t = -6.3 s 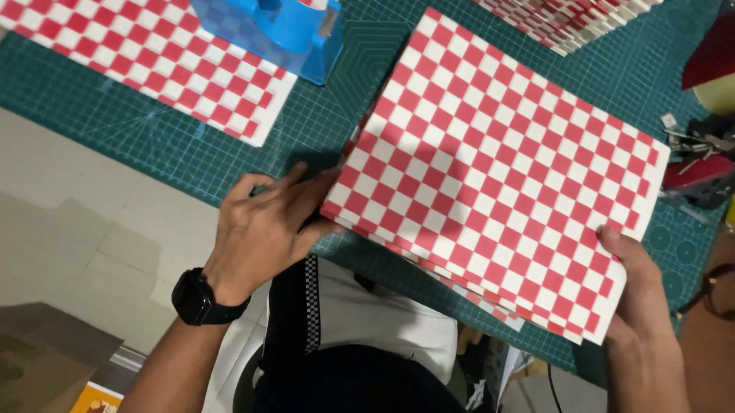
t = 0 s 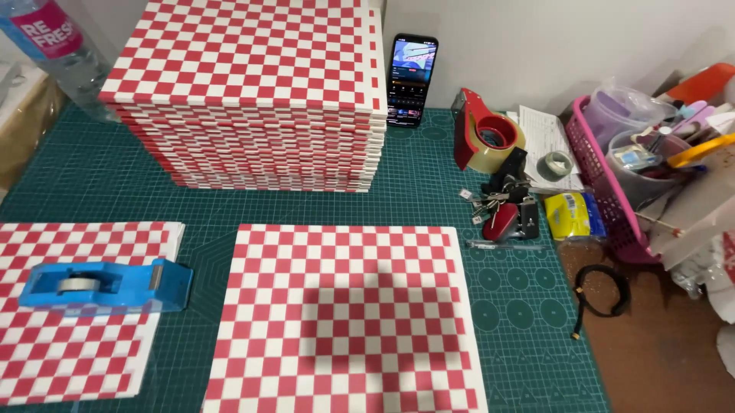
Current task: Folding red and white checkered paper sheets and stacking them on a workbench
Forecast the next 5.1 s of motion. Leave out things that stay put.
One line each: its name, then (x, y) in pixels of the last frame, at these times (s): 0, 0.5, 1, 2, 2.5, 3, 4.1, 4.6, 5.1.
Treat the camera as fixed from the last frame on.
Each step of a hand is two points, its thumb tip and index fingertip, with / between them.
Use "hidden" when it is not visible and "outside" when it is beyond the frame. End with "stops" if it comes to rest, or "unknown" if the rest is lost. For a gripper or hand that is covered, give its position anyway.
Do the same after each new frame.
thin stack of red and white checkered sheets: (347, 324) (347, 324) (347, 324) (345, 300) (341, 318) (343, 320) (334, 345) (334, 339) (330, 345)

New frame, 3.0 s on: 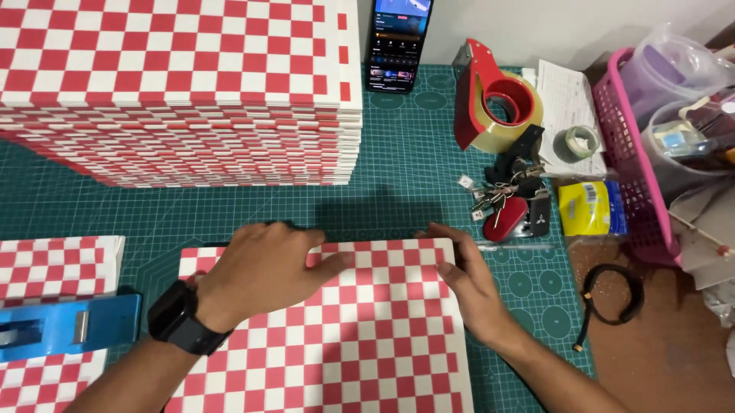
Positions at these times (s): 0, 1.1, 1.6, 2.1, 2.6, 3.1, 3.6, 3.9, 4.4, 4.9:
thin stack of red and white checkered sheets: (324, 342) (315, 371) (312, 377) (307, 384) (302, 379) (300, 380) (299, 378) stops
left hand: (349, 259)/(317, 267) (331, 299)/(305, 288) (380, 303)/(382, 266) (382, 293)/(378, 267) (356, 273)/(357, 304) (369, 281)/(376, 299) (378, 284)/(380, 297) (371, 289)/(377, 302) (373, 292)/(380, 297) (366, 286)/(380, 297)
right hand: (442, 262)/(433, 229) (432, 293)/(418, 263) (431, 303)/(450, 254) (428, 313)/(452, 277) (434, 307)/(456, 267) (438, 299)/(454, 264) (438, 298)/(456, 263) (450, 302)/(475, 272) (445, 301)/(475, 268) (440, 297)/(461, 266)

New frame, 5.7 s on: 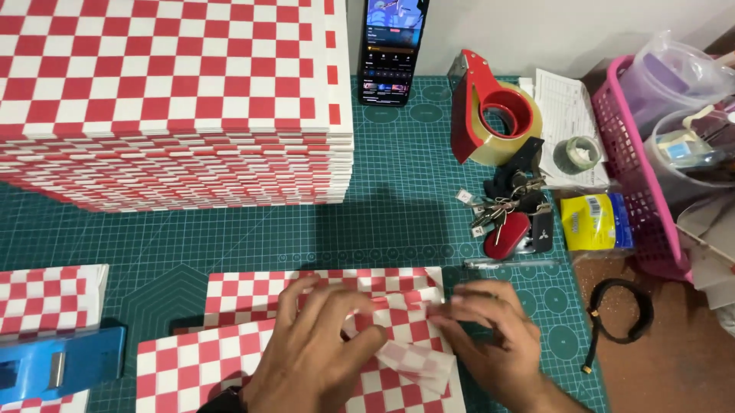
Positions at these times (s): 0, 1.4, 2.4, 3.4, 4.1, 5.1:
thin stack of red and white checkered sheets: (299, 388) (297, 403) (303, 393) (292, 345) (290, 381) (291, 390)
left hand: (359, 338)/(365, 343) (370, 331)/(375, 334) (370, 325)/(379, 336) (370, 320)/(371, 340) (357, 331)/(369, 342) (355, 333)/(370, 342)

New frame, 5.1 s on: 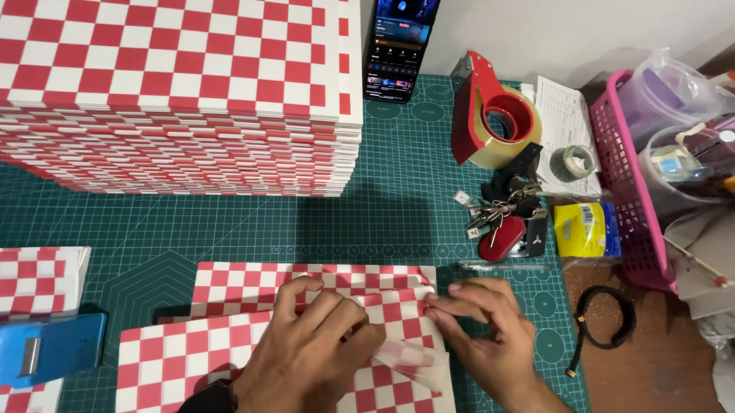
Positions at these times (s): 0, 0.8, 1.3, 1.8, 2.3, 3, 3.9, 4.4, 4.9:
left hand: (351, 328)/(366, 338) (360, 327)/(372, 335) (357, 320)/(371, 336) (357, 323)/(377, 333) (352, 333)/(361, 342) (361, 343)/(366, 336) (348, 334)/(368, 335) (358, 329)/(371, 336) (354, 326)/(374, 333)
right hand: (427, 318)/(450, 289) (453, 334)/(476, 315) (446, 333)/(474, 312) (446, 330)/(473, 304) (438, 336)/(467, 320) (448, 333)/(468, 317) (426, 324)/(445, 293) (435, 326)/(455, 298) (439, 320)/(464, 295)

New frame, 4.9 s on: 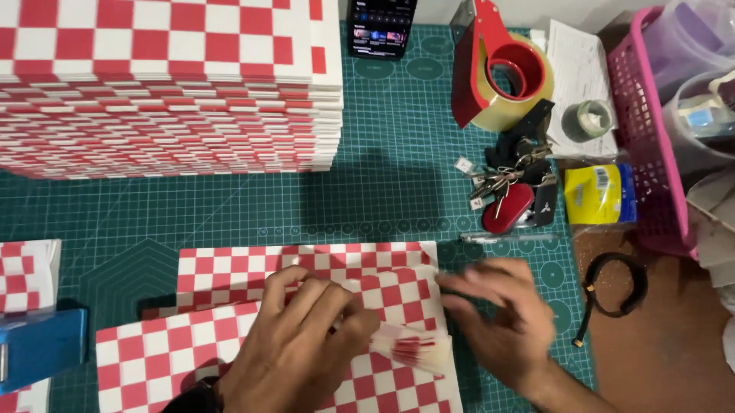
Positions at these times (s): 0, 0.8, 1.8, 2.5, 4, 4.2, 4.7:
left hand: (345, 317)/(367, 325) (369, 317)/(367, 322) (370, 324)/(370, 325) (347, 319)/(369, 322) (349, 322)/(366, 321) (346, 321)/(365, 321) (346, 328)/(366, 326)
right hand: (439, 302)/(466, 277) (446, 323)/(472, 301) (437, 324)/(469, 307) (437, 302)/(457, 273) (434, 314)/(458, 293) (446, 304)/(462, 271) (440, 317)/(473, 296)

